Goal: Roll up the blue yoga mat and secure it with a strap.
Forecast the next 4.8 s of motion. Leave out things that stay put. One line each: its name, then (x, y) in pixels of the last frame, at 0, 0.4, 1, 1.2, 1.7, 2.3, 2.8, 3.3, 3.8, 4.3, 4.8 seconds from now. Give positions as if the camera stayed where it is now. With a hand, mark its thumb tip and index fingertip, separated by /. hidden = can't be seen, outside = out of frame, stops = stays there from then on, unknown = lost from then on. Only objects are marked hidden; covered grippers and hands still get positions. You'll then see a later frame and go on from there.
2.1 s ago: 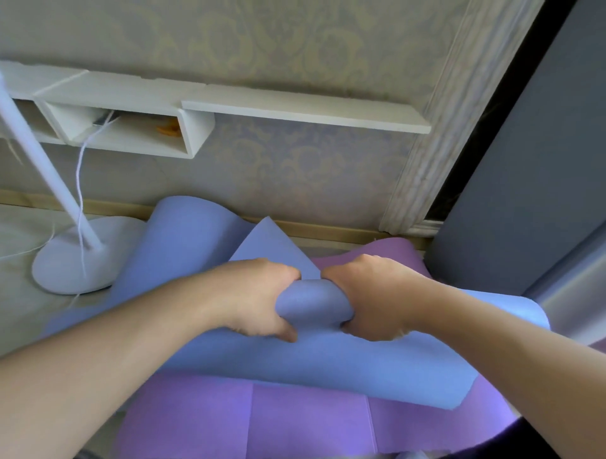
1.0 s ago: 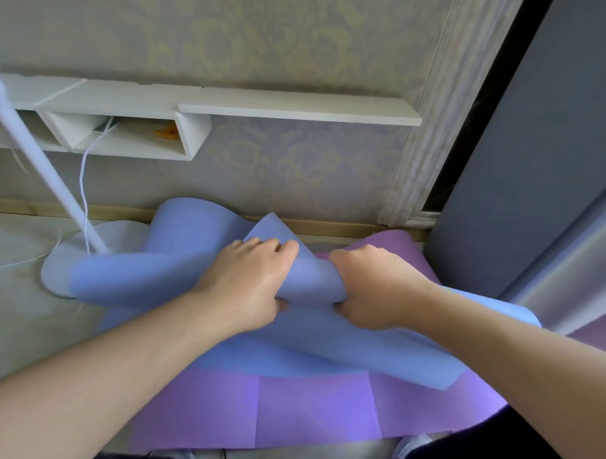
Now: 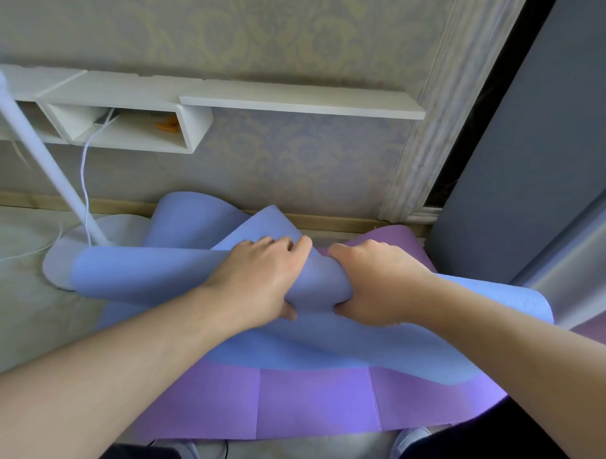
blue yoga mat: (317, 286) (316, 280) (311, 282) (305, 285) (308, 279) (315, 281) (312, 278) (313, 276) (309, 284) stops
left hand: (293, 306)/(295, 258) (293, 303)/(300, 253) (298, 301)/(287, 263) (294, 306)/(291, 261) (305, 299)/(294, 260) (306, 304)/(295, 260) (295, 294)/(291, 254) (303, 289)/(289, 258) (302, 300)/(287, 264) (294, 302)/(286, 264) (298, 307)/(288, 267)
right hand: (335, 301)/(339, 269) (334, 293)/(342, 262) (327, 300)/(327, 254) (324, 301)/(331, 261) (325, 296)/(333, 256) (329, 294)/(337, 261) (325, 290)/(335, 257) (323, 294)/(333, 258) (316, 304)/(327, 261) (317, 306)/(329, 263) (318, 312)/(325, 261)

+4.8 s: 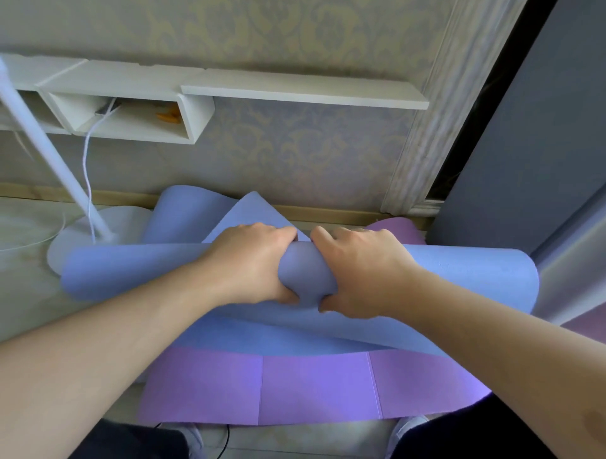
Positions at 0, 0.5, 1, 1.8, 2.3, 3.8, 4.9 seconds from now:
blue yoga mat: (307, 273) (306, 272) (301, 274) (306, 279) (299, 286) (306, 275) (303, 275)
left hand: (299, 294)/(289, 255) (298, 294)/(284, 259) (291, 295)/(291, 251) (292, 309)/(285, 267) (281, 315)/(279, 274) (287, 306)/(287, 251) (284, 303)/(273, 265)
right hand: (319, 299)/(327, 249) (319, 296)/(330, 251) (322, 287)/(330, 253) (321, 307)/(327, 255) (315, 312)/(326, 262) (320, 292)/(335, 255) (315, 300)/(331, 256)

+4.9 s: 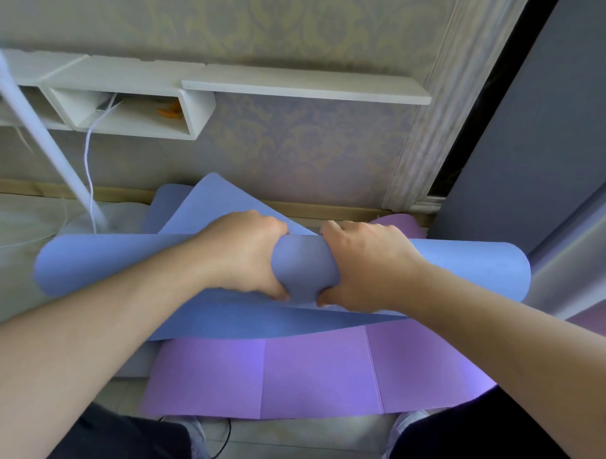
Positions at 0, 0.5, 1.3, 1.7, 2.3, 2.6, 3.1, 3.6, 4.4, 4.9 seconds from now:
left hand: (286, 297)/(275, 259) (290, 306)/(285, 263) (289, 301)/(286, 255) (288, 301)/(286, 251) (285, 307)/(280, 263) (284, 294)/(287, 243) (284, 293)/(284, 248) (287, 301)/(278, 260) (281, 295)/(287, 250) (280, 293)/(286, 245)
right hand: (317, 295)/(333, 251) (321, 298)/(332, 256) (322, 312)/(326, 252) (317, 302)/(326, 250) (321, 317)/(325, 257) (322, 296)/(330, 254) (325, 297)/(328, 250) (312, 312)/(319, 256) (323, 294)/(325, 254) (318, 296)/(324, 250)

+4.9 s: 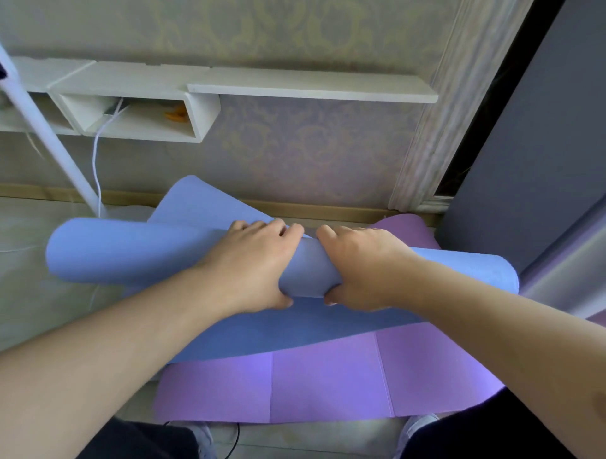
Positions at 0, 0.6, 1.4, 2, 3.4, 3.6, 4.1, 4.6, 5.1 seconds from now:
left hand: (287, 296)/(293, 247) (285, 299)/(290, 247) (290, 306)/(283, 257) (277, 296)/(287, 247) (285, 306)/(287, 258) (283, 296)/(291, 249) (276, 294)/(283, 247) (281, 297)/(290, 247) (288, 296)/(292, 245)
right hand: (325, 299)/(331, 252) (332, 298)/(331, 254) (328, 298)/(321, 253) (325, 297)/(328, 253) (327, 303)/(323, 254) (324, 304)/(325, 253) (333, 292)/(329, 244) (329, 295)/(327, 246) (326, 294)/(323, 241)

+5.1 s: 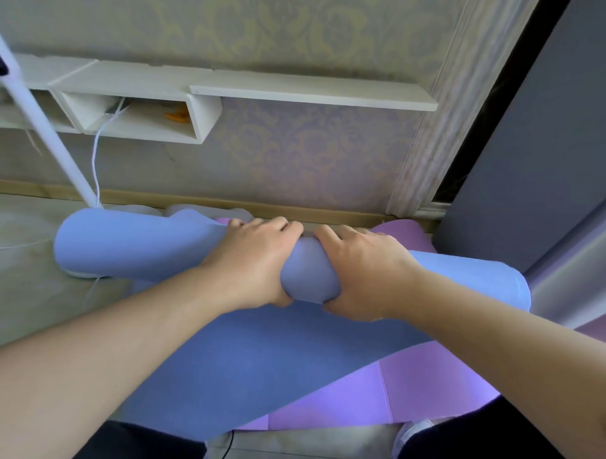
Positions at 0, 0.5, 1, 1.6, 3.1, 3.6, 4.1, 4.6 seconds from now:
blue yoga mat: (310, 272) (304, 267) (305, 276) (306, 275) (307, 268) (309, 271) (309, 255) (308, 273)
left hand: (286, 299)/(292, 248) (283, 294)/(289, 244) (286, 306)/(287, 257) (279, 307)/(286, 253) (264, 292)/(291, 231) (270, 297)/(291, 240) (282, 295)/(289, 227) (280, 308)/(293, 246)
right hand: (325, 297)/(322, 245) (321, 297)/(319, 238) (321, 305)/(315, 244) (323, 298)/(322, 250) (319, 301)/(320, 247) (326, 301)/(317, 244) (336, 276)/(316, 220) (324, 301)/(318, 243)

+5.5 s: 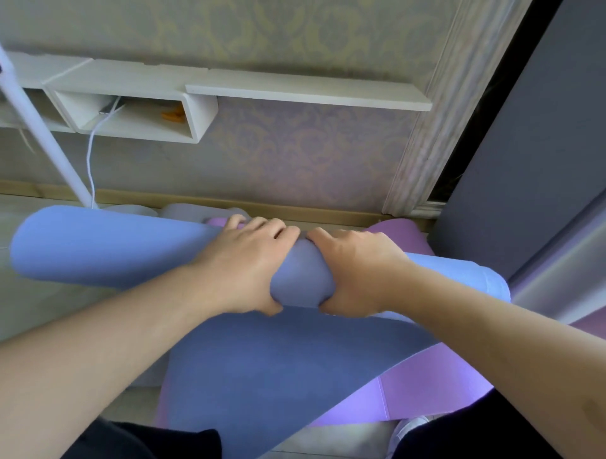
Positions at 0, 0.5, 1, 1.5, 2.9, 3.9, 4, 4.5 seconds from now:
left hand: (274, 311)/(288, 250) (278, 309)/(288, 247) (275, 309)/(291, 245) (269, 312)/(287, 252) (275, 311)/(291, 245) (279, 306)/(295, 238) (275, 303)/(292, 246) (275, 305)/(292, 247)

